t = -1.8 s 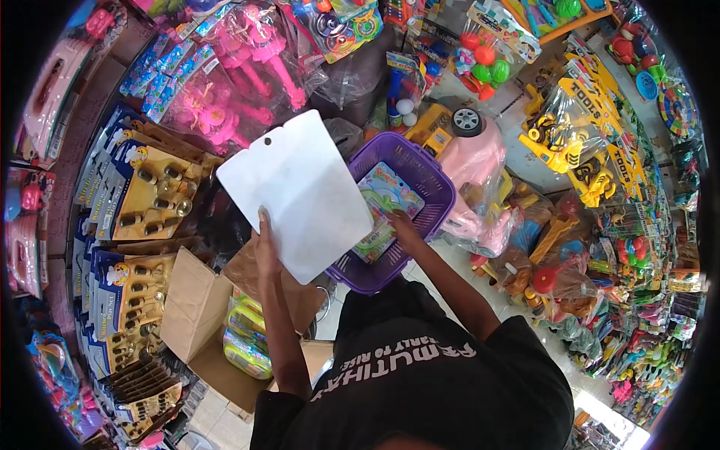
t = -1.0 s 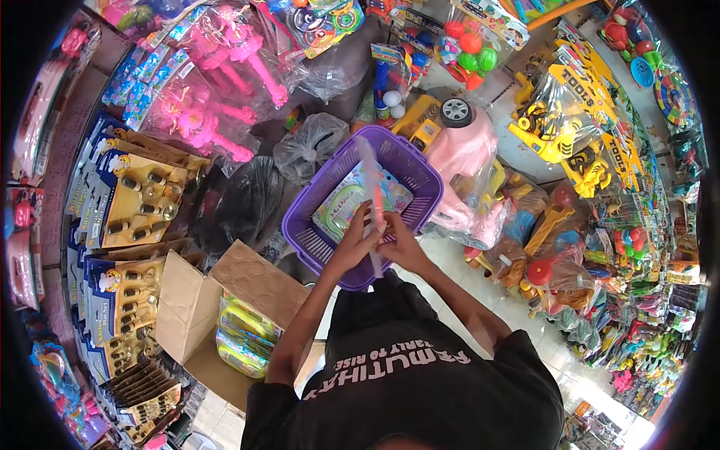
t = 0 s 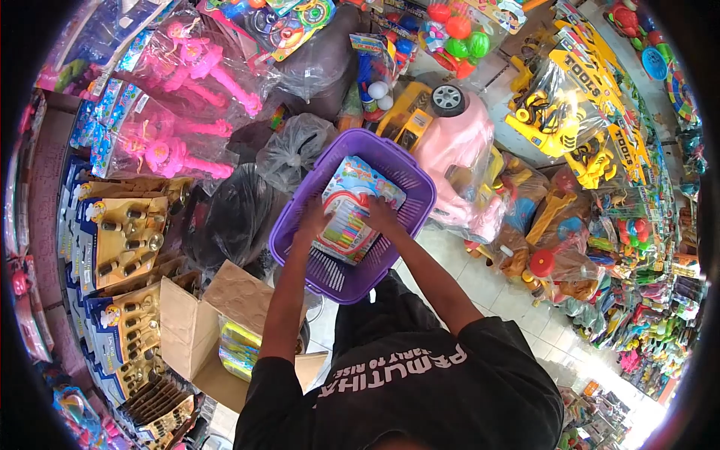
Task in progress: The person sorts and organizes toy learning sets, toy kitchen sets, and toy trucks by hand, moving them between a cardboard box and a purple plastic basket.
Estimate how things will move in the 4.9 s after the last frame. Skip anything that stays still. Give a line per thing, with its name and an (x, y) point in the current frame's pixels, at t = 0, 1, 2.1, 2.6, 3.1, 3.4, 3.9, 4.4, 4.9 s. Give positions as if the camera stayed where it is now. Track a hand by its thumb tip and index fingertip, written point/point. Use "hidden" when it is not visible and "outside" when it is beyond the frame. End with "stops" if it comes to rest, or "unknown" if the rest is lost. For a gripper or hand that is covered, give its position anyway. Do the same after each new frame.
red apple abacus pack: (356, 210) (347, 223) stops
lime apple abacus pack: hidden hidden (245, 380) (243, 336) (236, 354) (220, 372) (210, 372) (190, 384) (187, 378)
left hand: (332, 211)/(321, 191) (355, 314)/(361, 303) (281, 412)/(283, 403) (255, 339)/(249, 327) (234, 363)/(229, 358) (229, 367)/(226, 363) (238, 358)/(232, 348) (178, 392)/(177, 378) (172, 385)/(172, 374)
right hand: (360, 219)/(370, 197) (377, 282)/(371, 282) (300, 403)/(300, 400) (256, 324)/(252, 310) (249, 338)/(248, 329) (239, 362)/(238, 355) (268, 395)/(269, 387) (242, 384)/(237, 369) (257, 329)/(262, 308)

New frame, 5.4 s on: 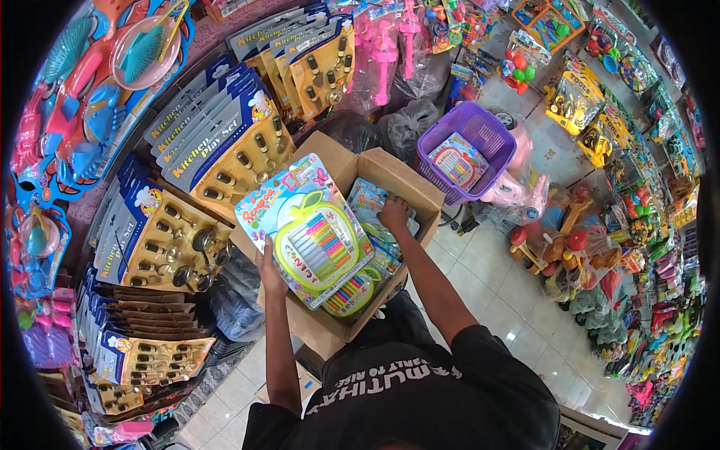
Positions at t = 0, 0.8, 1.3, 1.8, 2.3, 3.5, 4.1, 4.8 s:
lime apple abacus pack: (305, 231) (268, 227) (283, 227) (276, 220) hidden hidden hidden hidden
light green apple abacus pack: (377, 216) (384, 197) (367, 216) (329, 235) (289, 239) (287, 240) (275, 236) hidden
lime apple abacus pack: hidden hidden hidden hidden (370, 210) (379, 218) (400, 184) (336, 240)
left hand: (266, 240)/(270, 231) (222, 242)/(225, 232) (254, 237)/(261, 231) (297, 237)/(299, 228) (259, 244)/(255, 237) (257, 249)/(254, 244) (240, 249)/(236, 242) (291, 240)/(291, 228)
right hand: (378, 213)/(389, 197) (412, 196)/(404, 184) (398, 181)/(392, 165) (333, 181)/(329, 168) (381, 202)/(381, 195) (377, 211)/(363, 197) (428, 192)/(419, 167) (335, 196)/(327, 174)

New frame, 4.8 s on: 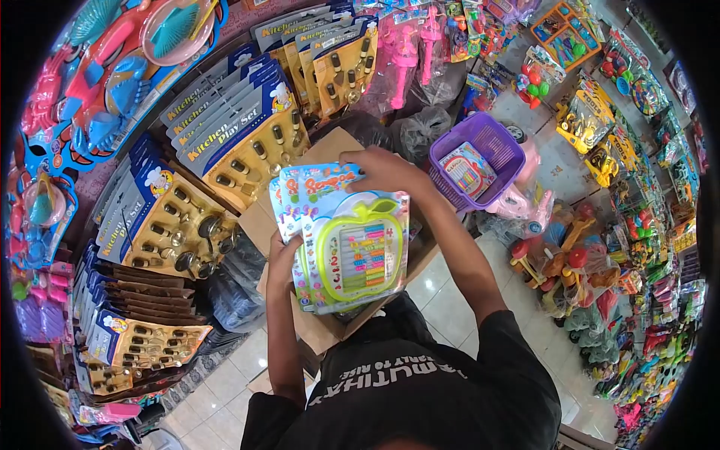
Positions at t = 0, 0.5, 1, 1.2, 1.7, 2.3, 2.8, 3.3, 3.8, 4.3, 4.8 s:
lime apple abacus pack: (347, 236) (345, 238) (331, 234) (327, 234) (322, 233) (309, 228) (301, 229) (318, 223) (305, 215) (308, 212) (354, 184)
green apple abacus pack: hidden hidden (395, 210) (395, 210) (394, 217) (380, 210) (398, 191) (421, 219) (371, 231) (378, 228) (419, 213)
left hand: (302, 232)/(302, 221) (294, 237)/(301, 231) (297, 236)/(292, 221) (301, 243)/(286, 227) (296, 245)/(282, 228) (283, 243)/(270, 231) (273, 245)/(260, 232) (301, 231)/(287, 212) (319, 232)/(316, 218) (325, 230)/(323, 218) (363, 203)/(365, 199)
right hand: (350, 192)/(344, 170) (374, 193)/(387, 166) (359, 225)/(363, 207) (361, 213)/(362, 202) (367, 203)/(368, 196) (373, 200)/(372, 196) (409, 175)/(412, 172) (392, 142)/(392, 135) (317, 174)/(319, 159) (397, 197)/(412, 161) (450, 216)/(458, 193)

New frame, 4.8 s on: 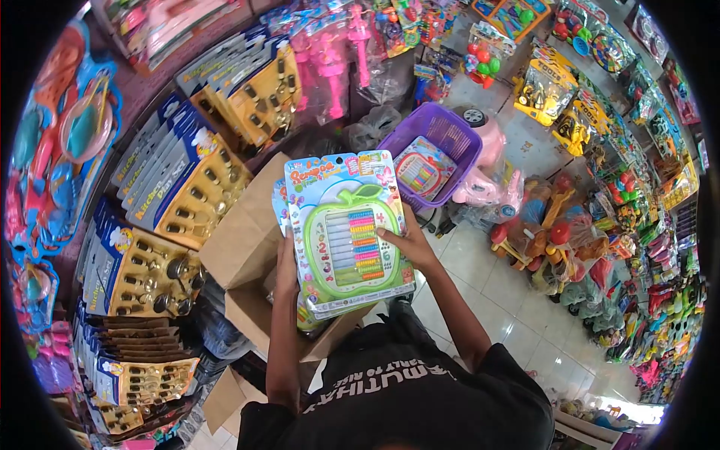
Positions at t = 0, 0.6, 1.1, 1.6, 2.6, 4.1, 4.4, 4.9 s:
lime apple abacus pack: hidden hidden (387, 171) (351, 153) hidden hidden hidden hidden
light green apple abacus pack: hidden hidden hidden hidden hidden (356, 129) (370, 130) (393, 131)
lime apple abacus pack: (282, 214) (383, 169) (388, 170) (352, 152) (377, 139) (440, 151) (422, 163) (438, 140)
green apple abacus pack: (349, 233) (453, 183) (474, 140) (434, 155) (428, 158) (408, 155) hidden hidden
left hand: (292, 232)/(299, 225) (392, 191)/(396, 189) (356, 172)/(359, 171) (319, 160)/(326, 160) (351, 148)/(351, 149) (325, 131)/(325, 131) (342, 131)/(340, 130) (365, 130)/(365, 129)
right hand: (379, 232)/(388, 204) (475, 180)/(475, 165) (492, 154)/(495, 149) (443, 160)/(452, 155) (421, 177)/(422, 164) (454, 155)/(452, 151) (424, 172)/(425, 172) (437, 145)/(433, 148)

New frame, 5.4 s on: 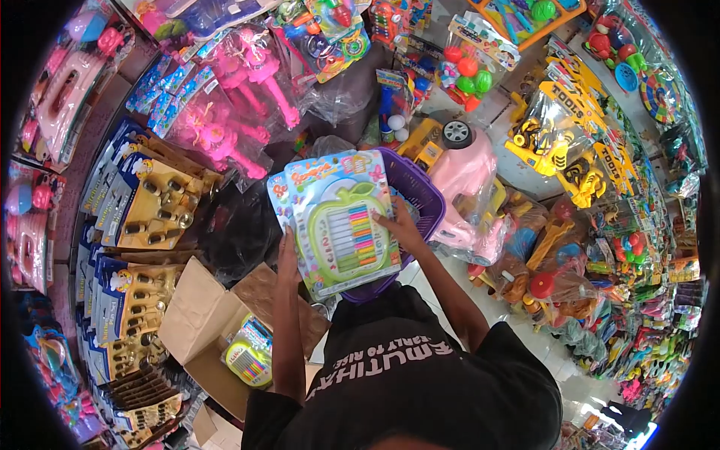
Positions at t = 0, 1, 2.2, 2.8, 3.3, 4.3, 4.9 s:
lime apple abacus pack: (277, 208) (291, 248) (377, 223) (369, 223) (369, 223) (366, 228) (366, 228)
light green apple abacus pack: (342, 222) (372, 223) hidden hidden hidden hidden hidden
left hand: (290, 229)/(301, 223) (258, 268)/(266, 258) (366, 241)/(347, 221) (367, 248)/(355, 228) (374, 255)/(362, 233) (372, 375)/(370, 374) (295, 419)/(293, 411)
right hand: (375, 218)/(380, 203) (380, 222)/(379, 223) (399, 222)/(396, 217) (385, 226)/(380, 225) (379, 240)/(376, 215) (374, 336)/(375, 334) (285, 405)/(286, 401)

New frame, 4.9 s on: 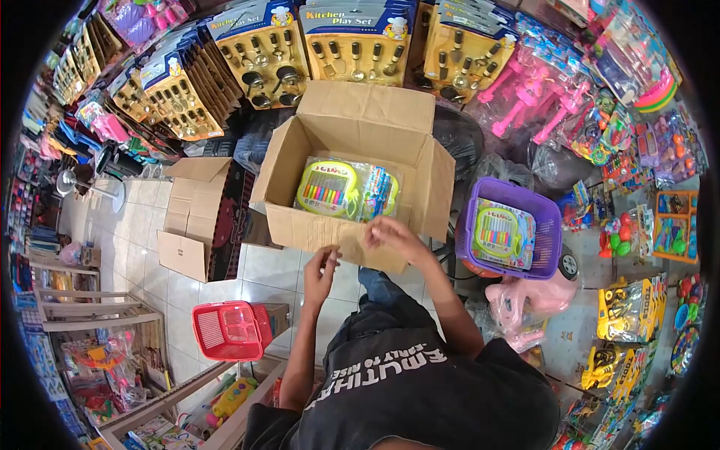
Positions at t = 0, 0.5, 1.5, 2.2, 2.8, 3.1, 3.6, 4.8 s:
bagged lime apple abacus: (331, 188) (331, 189) (289, 143) (270, 142) (282, 139) (311, 148) (320, 144) (247, 152)
bagged light green apple abacus: hidden hidden (332, 190) (329, 185) (353, 152) (321, 157) (313, 148) (249, 155)
bagged lime apple abacus: hidden hidden hidden hidden (324, 159) (324, 159) (324, 159) (320, 133)
left hand: (334, 256)/(337, 250) (338, 206)/(335, 185) (273, 138)/(274, 137) (250, 134)/(253, 134) (262, 131)/(266, 131) (294, 142)/(298, 141) (305, 148)/(305, 136) (231, 152)/(230, 148)
right hand: (376, 230)/(368, 233) (364, 179)/(371, 169) (350, 174)/(359, 166) (347, 179)/(354, 162) (369, 150)/(360, 141) (335, 149)/(325, 140) (303, 118)/(296, 106) (351, 158)/(346, 147)

